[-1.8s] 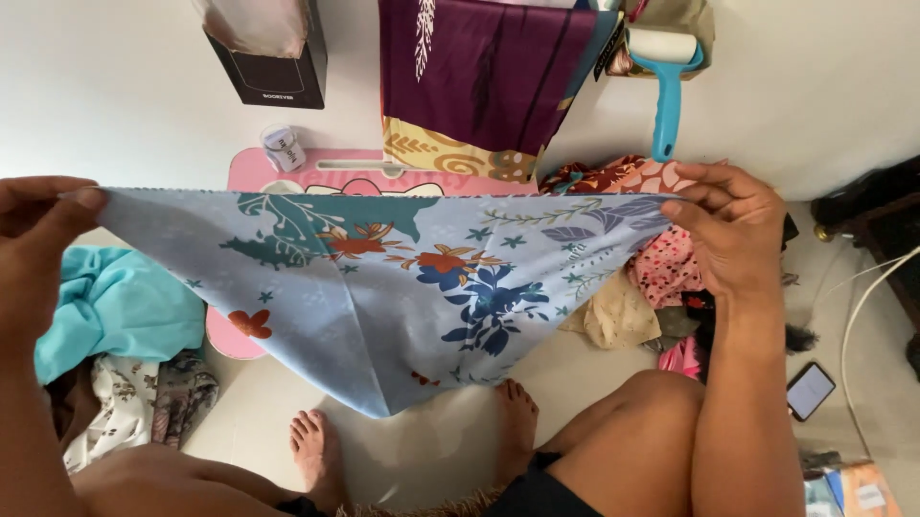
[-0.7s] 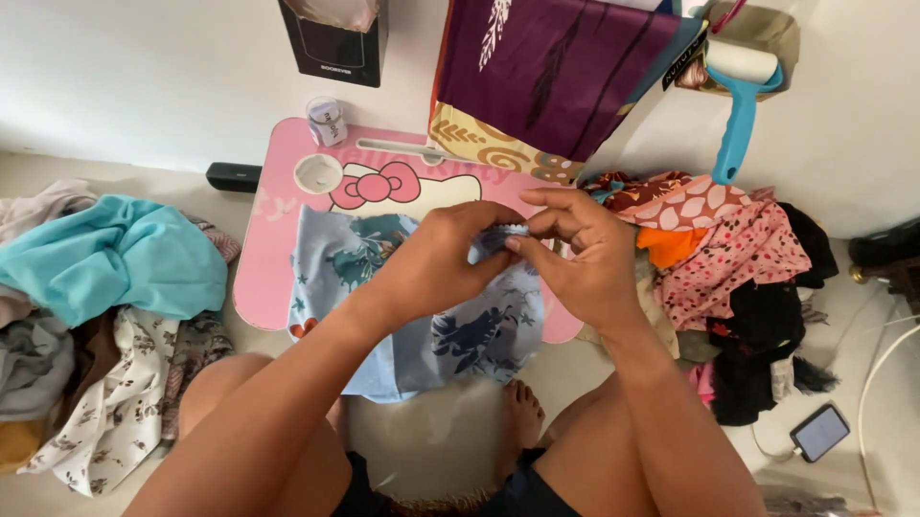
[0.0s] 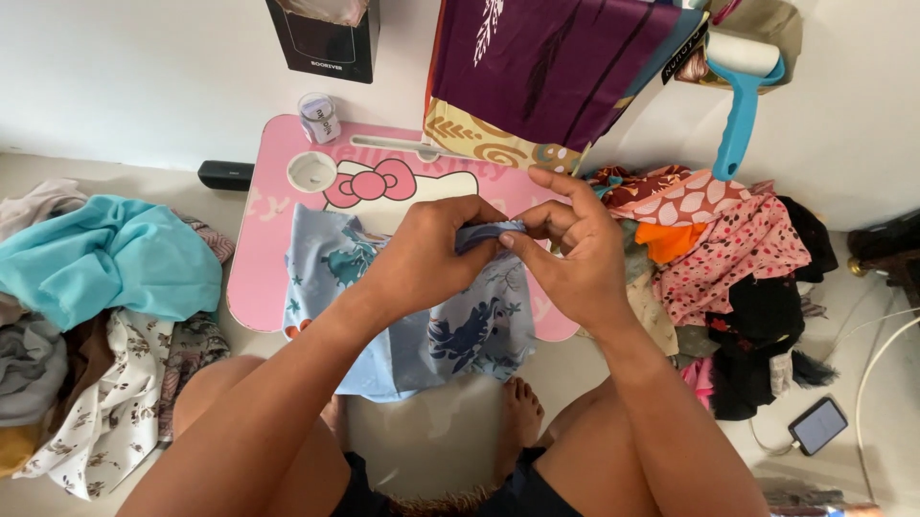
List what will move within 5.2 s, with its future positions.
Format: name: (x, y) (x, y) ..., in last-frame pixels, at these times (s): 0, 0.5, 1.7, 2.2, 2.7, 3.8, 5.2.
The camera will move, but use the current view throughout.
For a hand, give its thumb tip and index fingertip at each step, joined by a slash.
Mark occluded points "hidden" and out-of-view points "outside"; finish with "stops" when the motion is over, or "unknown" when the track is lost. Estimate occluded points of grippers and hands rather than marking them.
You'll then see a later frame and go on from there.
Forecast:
light blue floral scarf: (428, 323) (425, 320) (387, 305) (389, 308) (397, 329) (408, 301) (361, 277)
left hand: (493, 249)/(499, 227) (479, 231)/(492, 228) (389, 181)/(400, 180) (392, 192)/(405, 190) (448, 242)/(464, 236) (385, 218)/(390, 200) (200, 128)/(198, 119)
right hand: (507, 241)/(534, 172) (489, 252)/(511, 208) (422, 322)/(434, 322) (433, 321)/(435, 313) (462, 261)/(466, 241) (459, 268)/(455, 257) (445, 294)/(458, 295)

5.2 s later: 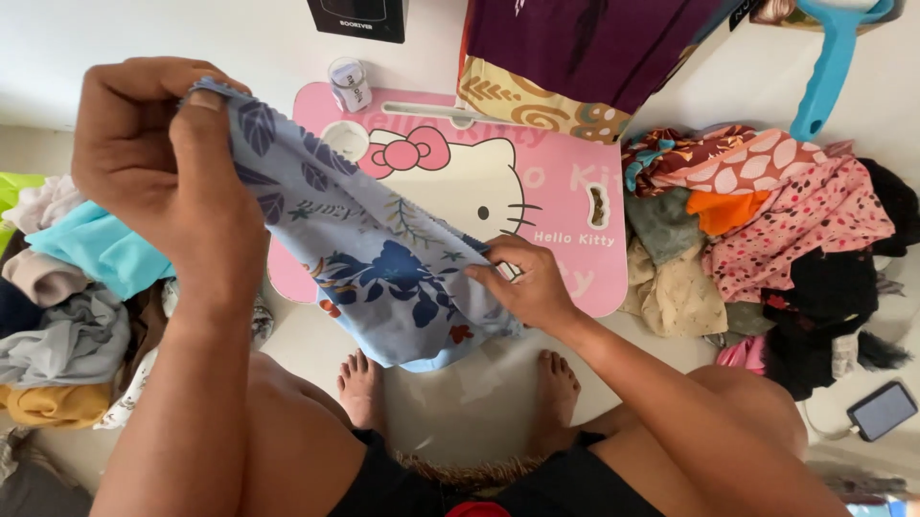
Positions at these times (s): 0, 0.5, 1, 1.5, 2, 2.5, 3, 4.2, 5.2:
light blue floral scarf: (381, 258) (383, 258) (409, 294) (384, 245) (387, 249) (386, 255) (374, 260) (387, 282) (411, 337)
left hand: (199, 102)/(195, 91) (174, 105)/(175, 93) (296, 219)/(277, 225) (168, 102)/(158, 88) (129, 87)/(134, 77) (99, 92)/(103, 84) (105, 90)/(112, 83) (157, 102)/(158, 113) (487, 282)/(485, 273)
right hand: (471, 274)/(485, 275) (496, 273)/(502, 268) (485, 258)/(491, 254) (516, 244)/(529, 246) (531, 257)/(546, 242) (526, 271)/(535, 263) (508, 277)/(515, 272) (511, 290)/(507, 253) (503, 286)/(506, 269)

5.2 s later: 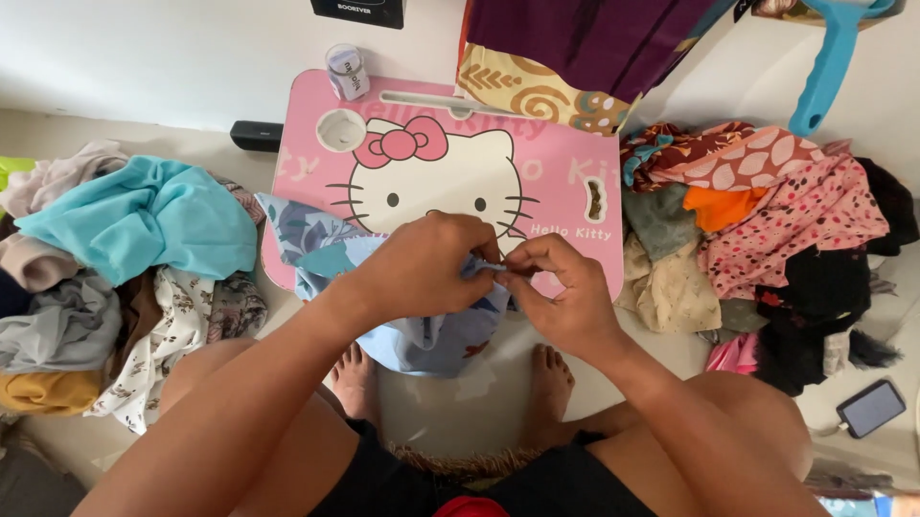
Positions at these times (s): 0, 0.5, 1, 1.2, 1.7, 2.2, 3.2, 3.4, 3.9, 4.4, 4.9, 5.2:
light blue floral scarf: (410, 327) (426, 316) (428, 303) (425, 311) (427, 323) (429, 326) (395, 284) (391, 283) (394, 280) (351, 258) (321, 254) (311, 253)
left hand: (487, 273)/(485, 264) (471, 225)/(471, 223) (453, 216)/(462, 216) (451, 229)/(461, 228) (451, 253)/(450, 254) (462, 265)/(455, 263) (331, 209)/(323, 185) (331, 202)/(322, 184) (351, 207)/(339, 189) (191, 144)/(176, 135) (74, 145)/(89, 128) (16, 146)/(59, 155)
right hand: (503, 277)/(507, 260) (497, 267)/(499, 260) (495, 260)/(489, 235) (480, 275)/(476, 242) (468, 299)/(488, 291) (473, 299)/(488, 274) (488, 306)/(489, 302) (464, 322)/(474, 302) (458, 314)/(455, 286) (487, 310)/(467, 306) (498, 304)/(477, 292) (514, 338)/(491, 332)

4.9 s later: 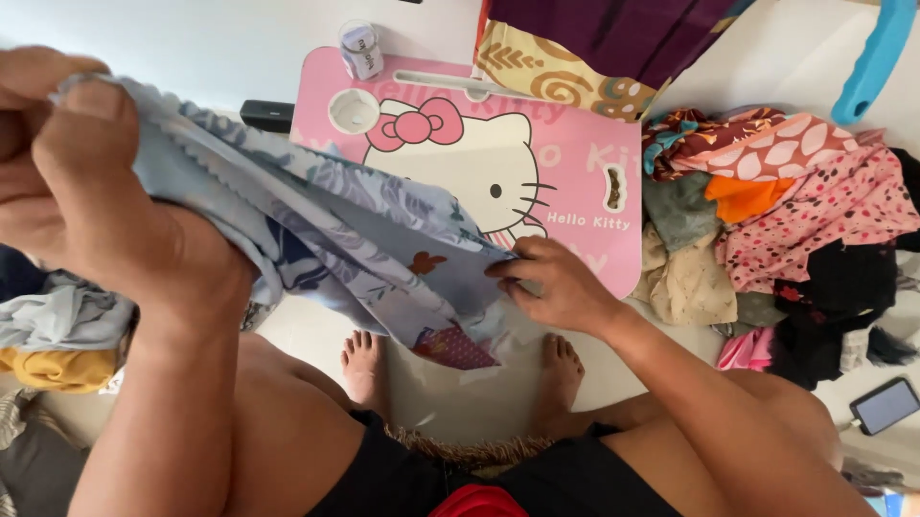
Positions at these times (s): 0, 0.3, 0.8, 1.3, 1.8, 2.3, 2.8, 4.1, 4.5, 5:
light blue floral scarf: (333, 237) (323, 235) (374, 198) (417, 230) (398, 254) (404, 256) (414, 245) (363, 214) (361, 212) (403, 227)
left hand: (73, 117)/(89, 99) (10, 117)/(58, 128) outside/(115, 26) outside/(436, 6) outside (467, 0)/outside (480, 27)/outside outside outside (120, 94)/(115, 83)
right hand: (512, 291)/(491, 278) (527, 324)/(504, 318) (522, 349)/(504, 344) (441, 294)/(469, 282) (455, 235)/(476, 208) (446, 271)/(462, 244) (387, 289)/(410, 276) (472, 305)/(483, 303) (582, 284)/(598, 294) (651, 227)/(661, 210)

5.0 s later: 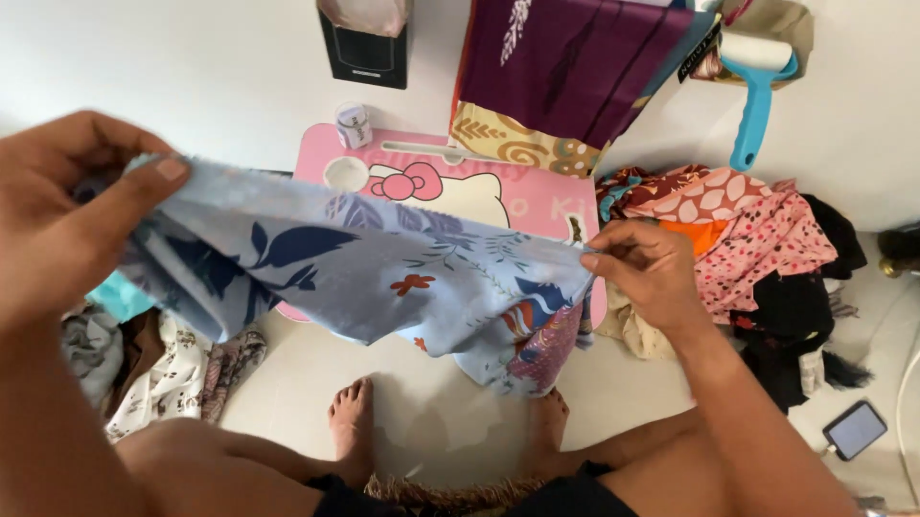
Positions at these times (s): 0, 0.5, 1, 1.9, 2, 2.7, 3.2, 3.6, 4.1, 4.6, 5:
light blue floral scarf: (388, 266) (376, 327) (444, 331) (441, 303) (440, 302) (445, 298) (419, 289) (407, 291) (389, 273) (412, 287) (421, 286)
left hand: (174, 164)/(170, 157) (200, 296)/(194, 303) (486, 283)/(498, 252) (457, 235)/(464, 238) (462, 242)/(468, 244) (447, 253)/(443, 248) (396, 227)/(394, 221) (397, 224)/(392, 219) (324, 196)/(320, 188) (345, 226)/(337, 218) (361, 238)/(345, 234)
right hand: (588, 265)/(594, 251) (624, 283)/(631, 269) (533, 275)/(538, 264) (521, 256)/(517, 240) (511, 253)/(517, 249) (509, 264)/(506, 248) (500, 277)/(486, 267) (461, 315)/(462, 302) (525, 294)/(530, 285) (575, 299)/(591, 291) (592, 288)/(595, 259)

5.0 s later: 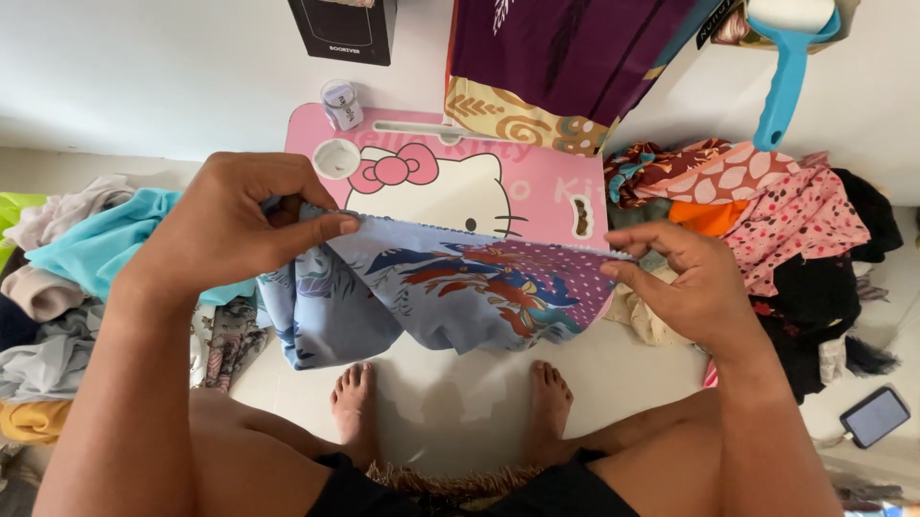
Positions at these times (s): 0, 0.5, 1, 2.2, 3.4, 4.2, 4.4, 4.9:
light blue floral scarf: (417, 280) (458, 314) (504, 324) (438, 315) (431, 348) (422, 313) (419, 310) (413, 302)
left hand: (346, 231)/(329, 227) (352, 319)/(333, 324) (524, 316)/(529, 267) (452, 276)/(460, 274) (452, 329)/(456, 331) (417, 264)/(425, 265) (413, 263)/(421, 264) (401, 250)/(411, 246)
right hand: (609, 277)/(612, 245) (644, 306)/(645, 294) (534, 298)/(543, 296) (505, 279)/(517, 260) (452, 290)/(456, 279) (496, 263)/(497, 253) (504, 259)/(510, 257) (497, 255)/(480, 259)

